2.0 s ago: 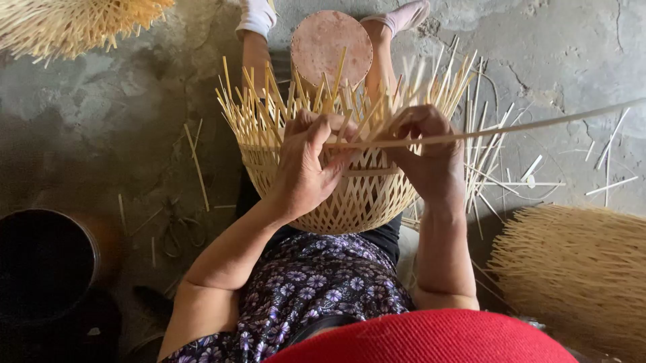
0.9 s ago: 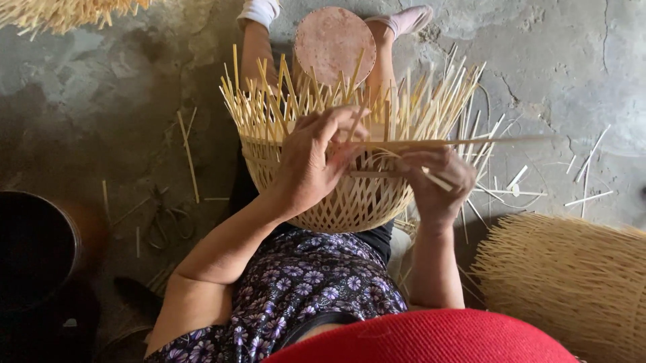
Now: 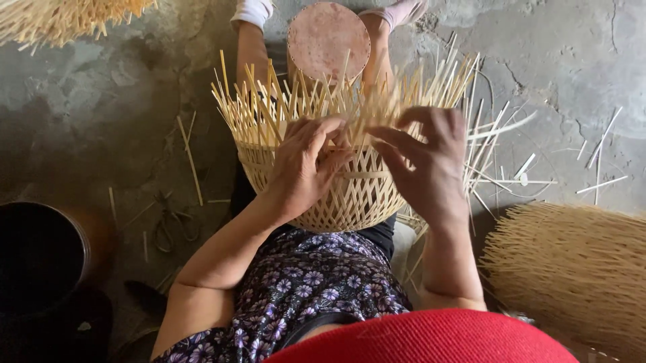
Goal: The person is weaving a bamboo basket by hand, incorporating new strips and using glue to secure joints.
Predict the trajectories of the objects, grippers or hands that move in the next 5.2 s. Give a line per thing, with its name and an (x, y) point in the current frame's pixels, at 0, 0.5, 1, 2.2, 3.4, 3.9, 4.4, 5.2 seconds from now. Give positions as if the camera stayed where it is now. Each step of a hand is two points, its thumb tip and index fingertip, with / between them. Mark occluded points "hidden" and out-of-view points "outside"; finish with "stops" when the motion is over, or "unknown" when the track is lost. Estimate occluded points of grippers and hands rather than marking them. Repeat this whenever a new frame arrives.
long thin bamboo strip: (444, 138) (431, 144) (443, 146) (465, 146) (460, 121) (460, 121) (460, 121) (456, 141)
left hand: (353, 154)/(344, 115) (354, 158)/(339, 100) (355, 163)/(340, 103) (367, 165)/(333, 109) (242, 126)/(215, 94) (245, 149)/(257, 133) (221, 129)/(225, 120) (329, 164)/(318, 134)
right hand: (373, 144)/(375, 133) (379, 140)/(384, 135) (360, 134)/(366, 133) (355, 126)/(372, 132) (496, 137)/(520, 129) (444, 150)/(419, 140) (424, 160)/(430, 138) (414, 136)/(411, 153)

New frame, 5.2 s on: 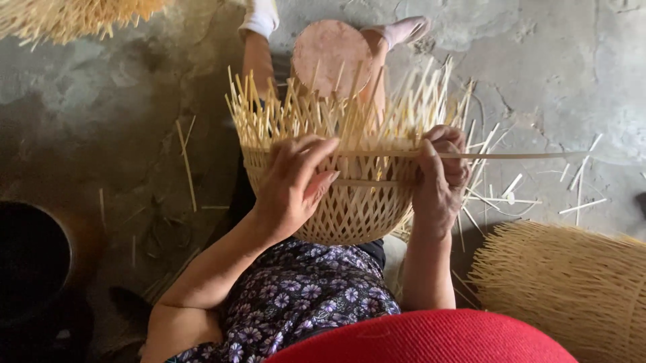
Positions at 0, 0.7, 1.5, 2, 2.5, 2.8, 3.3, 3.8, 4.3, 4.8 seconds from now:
long thin bamboo strip: (469, 156) (491, 177) (429, 154) (455, 147) (470, 153) (437, 150) (500, 162) (503, 173) (495, 167) (433, 152)
left hand: (339, 171)/(331, 141) (350, 164)/(352, 159) (359, 161)/(350, 157) (346, 161)/(341, 144) (344, 161)/(344, 146) (344, 162)/(342, 149) (343, 161)/(342, 149) (346, 164)/(343, 151) (346, 162)/(343, 148) (344, 163)/(339, 147)
right hand: (425, 149)/(421, 165) (374, 155)/(387, 146) (398, 189)/(402, 186) (436, 160)/(438, 161) (407, 157)/(414, 142) (400, 142)/(406, 134) (398, 151)/(405, 151) (391, 155)/(397, 151) (449, 177)/(450, 181) (418, 146)/(433, 148)

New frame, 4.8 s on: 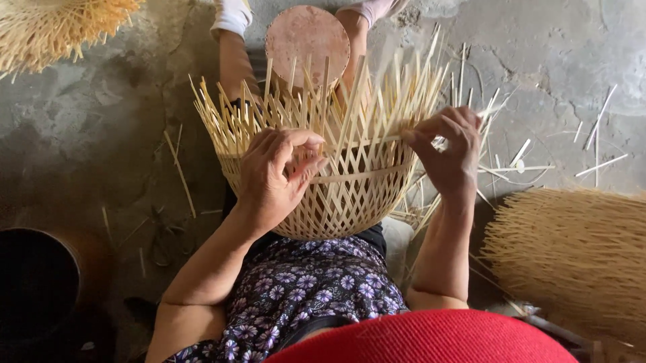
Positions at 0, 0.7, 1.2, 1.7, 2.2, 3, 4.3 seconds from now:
woven bamboo basket: (318, 159) (323, 159) (329, 176) (317, 163) (322, 165) (320, 165) (328, 165)
long thin bamboo strip: (414, 135) (429, 132) (429, 134) (430, 137) (430, 139) (427, 140) (437, 143)
left hand: (324, 155)/(314, 140) (329, 160)/(323, 141) (342, 162)/(341, 149) (341, 155)/(339, 143) (338, 161)/(328, 143) (340, 161)/(326, 120) (336, 167)/(317, 126)
right hand: (403, 131)/(419, 131) (376, 131)/(379, 117) (389, 149)/(395, 127) (387, 139)/(397, 126) (353, 138)/(357, 132) (349, 140)/(350, 118) (337, 142)/(346, 127)

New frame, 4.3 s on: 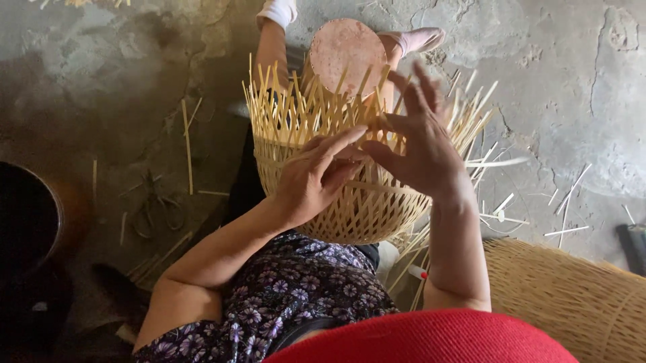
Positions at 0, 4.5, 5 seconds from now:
woven bamboo basket: (351, 166) (333, 163) (353, 169)
long thin bamboo strip: (459, 164) (434, 158) (449, 168)
left hand: (357, 170)/(355, 128) (355, 159)/(358, 138) (372, 169)/(377, 149)

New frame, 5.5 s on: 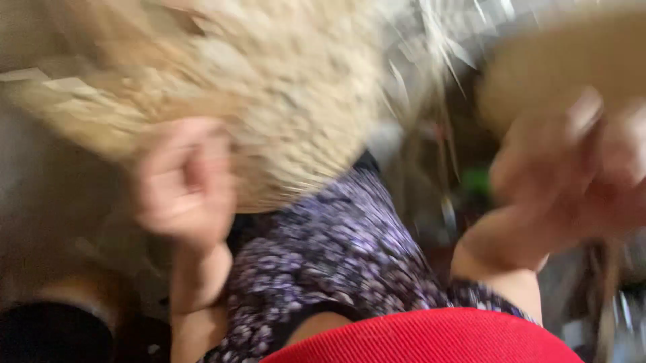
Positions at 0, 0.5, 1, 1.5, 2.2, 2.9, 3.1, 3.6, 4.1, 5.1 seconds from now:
woven bamboo basket: (232, 96) (242, 104) (239, 100) (216, 130) (235, 151) (271, 119) (275, 121) (280, 121) (260, 157) (255, 171)
long thin bamboo strip: hidden hidden hidden (311, 94) (344, 100) (377, 98) (377, 98) (377, 98) (356, 114) (337, 147)
left hand: (207, 141)/(185, 127) (141, 164)/(134, 195) (191, 159)/(179, 155) (199, 136)/(187, 129) (235, 137)/(227, 118) (121, 137)/(149, 108) (114, 144)/(163, 110) (131, 138)/(160, 115) (259, 163)/(215, 140) (276, 156)/(267, 149)
right hand: outside/(620, 119) (544, 137)/(521, 137) (599, 154)/(594, 150) unknown

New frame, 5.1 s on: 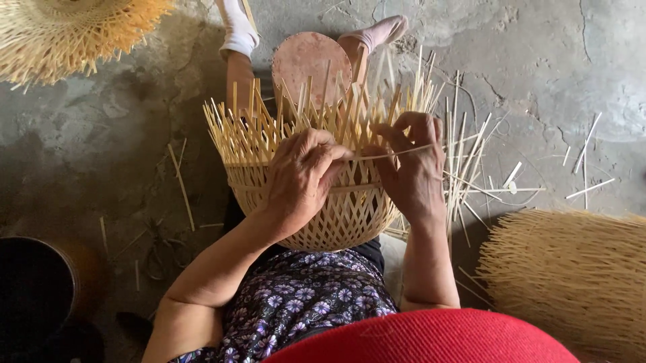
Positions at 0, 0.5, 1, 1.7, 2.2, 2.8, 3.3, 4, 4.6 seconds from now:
woven bamboo basket: (323, 173) (321, 172) (320, 170) (319, 167) (321, 167) (317, 169) (320, 174) (327, 174) (320, 123)
long thin bamboo strip: (404, 152) (481, 174) (470, 157) (417, 139) (411, 140) (414, 142) (407, 151) (422, 154) hidden
left hand: (344, 164)/(342, 154) (342, 166)/(339, 158) (345, 166)/(340, 156) (344, 158)/(343, 137) (348, 164)/(348, 142) (351, 165)/(351, 136) (356, 169)/(338, 123) (365, 174)/(338, 113) (280, 151)/(240, 134)
right hand: (365, 146)/(373, 130) (353, 147)/(366, 140) (379, 149)/(383, 148) (400, 140)/(409, 138) (373, 139)/(377, 135) (365, 147)/(371, 138) (355, 148)/(363, 144) (352, 151)/(357, 143) (447, 177)/(454, 167)

